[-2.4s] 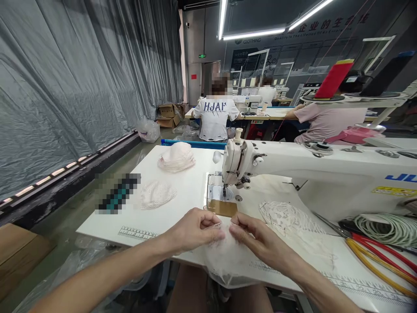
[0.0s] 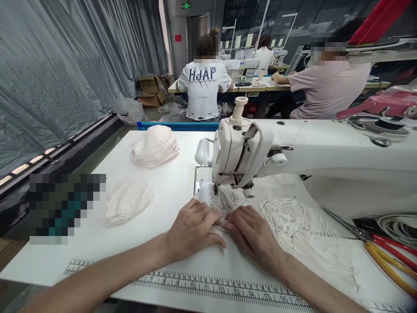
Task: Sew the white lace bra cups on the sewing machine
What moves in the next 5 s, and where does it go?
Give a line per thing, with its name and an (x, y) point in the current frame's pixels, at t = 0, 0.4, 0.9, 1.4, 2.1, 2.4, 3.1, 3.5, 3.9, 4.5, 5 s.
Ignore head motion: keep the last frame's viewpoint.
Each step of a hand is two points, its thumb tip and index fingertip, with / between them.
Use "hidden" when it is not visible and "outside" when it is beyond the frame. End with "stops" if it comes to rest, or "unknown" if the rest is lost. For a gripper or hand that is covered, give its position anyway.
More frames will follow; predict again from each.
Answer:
white lace bra cup: (222, 212) (223, 209) (219, 208) (218, 208) (216, 195) (215, 187) (214, 187) (213, 182) (199, 200) (186, 230) (188, 232)
left hand: (224, 227)/(219, 220) (221, 213)/(216, 216) (214, 224)/(212, 229) (210, 221)/(209, 233) (218, 218)/(215, 217) (217, 202)/(219, 198) (212, 202)/(215, 203) (213, 198)/(213, 195) (192, 219)/(199, 226) (207, 218)/(239, 212) (214, 204)/(209, 209)
right hand: (230, 221)/(229, 229) (230, 221)/(225, 222) (230, 232)/(222, 235) (228, 238)/(219, 239) (224, 237)/(221, 211) (222, 221)/(218, 196) (220, 236)/(216, 208) (223, 220)/(220, 204) (217, 228)/(218, 209) (229, 241)/(214, 241) (231, 230)/(219, 232)

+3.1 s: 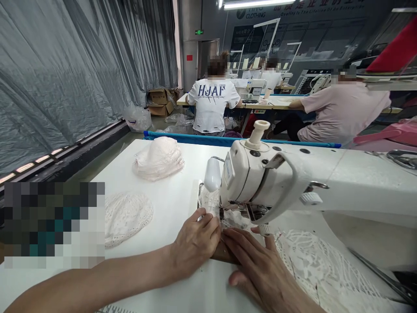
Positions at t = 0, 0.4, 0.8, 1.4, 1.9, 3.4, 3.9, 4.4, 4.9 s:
white lace bra cup: (220, 211) (219, 206) (202, 228) (185, 266) (187, 268) (192, 248) (194, 216) (196, 206) (196, 205)
left hand: (216, 230)/(220, 231) (218, 225)/(219, 221) (193, 252)/(201, 262) (210, 251)/(250, 250) (220, 234)/(214, 239) (204, 231)/(215, 235) (204, 213)/(212, 220) (210, 205)/(211, 214) (219, 239)/(218, 238)
right hand: (226, 279)/(222, 239) (230, 257)/(227, 234) (223, 268)/(224, 241) (239, 291)/(220, 288) (240, 273)/(225, 273) (239, 258)/(224, 258) (224, 261)/(221, 240) (224, 265)/(222, 236) (225, 273)/(222, 241)

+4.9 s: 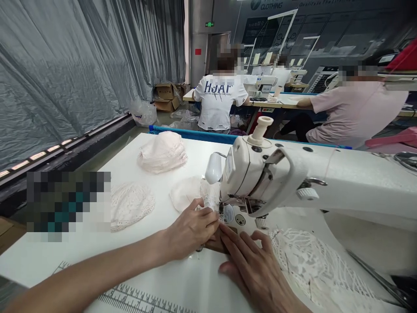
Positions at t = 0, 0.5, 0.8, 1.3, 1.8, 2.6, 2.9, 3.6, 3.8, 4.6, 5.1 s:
white lace bra cup: (197, 198) (197, 197) (195, 193) (211, 254) (217, 265) (220, 262) (221, 261) (226, 261) (227, 262) (233, 260) (235, 258)
left hand: (217, 231)/(216, 230) (219, 229)/(219, 223) (222, 232)/(222, 212) outside (201, 257)/(206, 254) (198, 228)/(200, 228) (197, 228)/(200, 233) (204, 232)/(206, 241) (207, 234)/(209, 241) (212, 222)/(212, 223) (214, 234)/(218, 223)
right hand: (221, 261)/(220, 233) (222, 258)/(219, 232) (226, 250)/(221, 230) (235, 271)/(223, 252) (219, 274)/(219, 274) (218, 268)/(203, 264) (217, 265)/(203, 262) (220, 268)/(206, 263) (219, 268)/(207, 264) (223, 254)/(215, 247) (233, 237)/(225, 222)

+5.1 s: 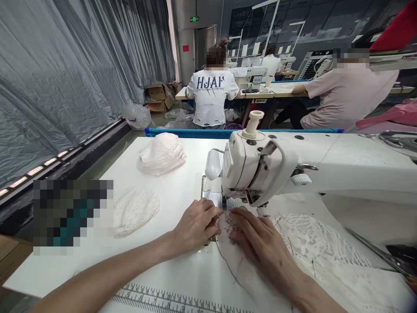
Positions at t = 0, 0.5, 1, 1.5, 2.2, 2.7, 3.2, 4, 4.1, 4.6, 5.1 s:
white lace bra cup: (242, 249) (242, 252) (242, 251) (243, 252) (244, 224) (242, 219) (244, 220) (243, 220) (244, 220) (245, 222) (242, 219)
left hand: (220, 228)/(222, 217) (221, 226)/(225, 226) (216, 225)/(218, 235) (213, 228)/(221, 237) (215, 215)/(226, 216) (216, 213)/(226, 211) (220, 221)/(226, 223) (219, 223)/(231, 224) (219, 223)/(231, 223) (221, 226)/(231, 224) (222, 226)/(231, 224)
right hand: (238, 229)/(230, 216) (233, 221)/(229, 224) (230, 213)/(230, 220) (227, 211)/(230, 216) (242, 213)/(236, 207) (237, 227)/(233, 216) (242, 244)/(230, 242) (238, 258)/(234, 240) (243, 257)/(238, 238) (243, 268)/(241, 253) (240, 264)/(235, 234)

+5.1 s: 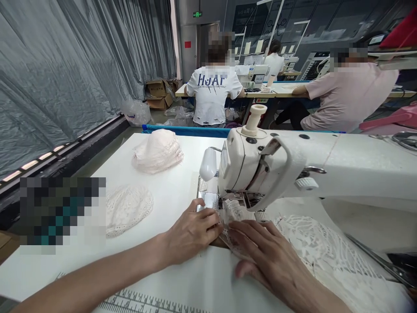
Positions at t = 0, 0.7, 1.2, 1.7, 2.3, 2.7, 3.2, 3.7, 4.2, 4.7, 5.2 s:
white lace bra cup: (237, 222) (236, 213) (236, 214) (236, 214) (239, 212) outside outside outside outside outside outside
left hand: (217, 228)/(225, 227) (211, 211)/(224, 212) (209, 212)/(220, 215) (211, 211)/(218, 213) (203, 206)/(217, 204) outside/(216, 300) unknown
right hand: (234, 271)/(229, 238) (225, 240)/(227, 215) (225, 268)/(222, 230) (226, 263)/(223, 234) (232, 222)/(229, 221) outside unknown

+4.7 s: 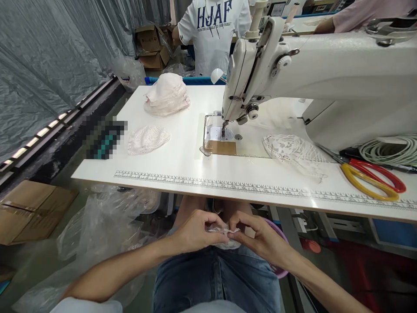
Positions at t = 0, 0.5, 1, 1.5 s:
left hand: (231, 239)/(230, 235) (229, 237)/(227, 233) (227, 237)/(227, 233) (226, 226)/(225, 231)
right hand: (229, 231)/(234, 236) (228, 227)/(232, 229) (228, 225)/(233, 229) (227, 223)/(229, 222)

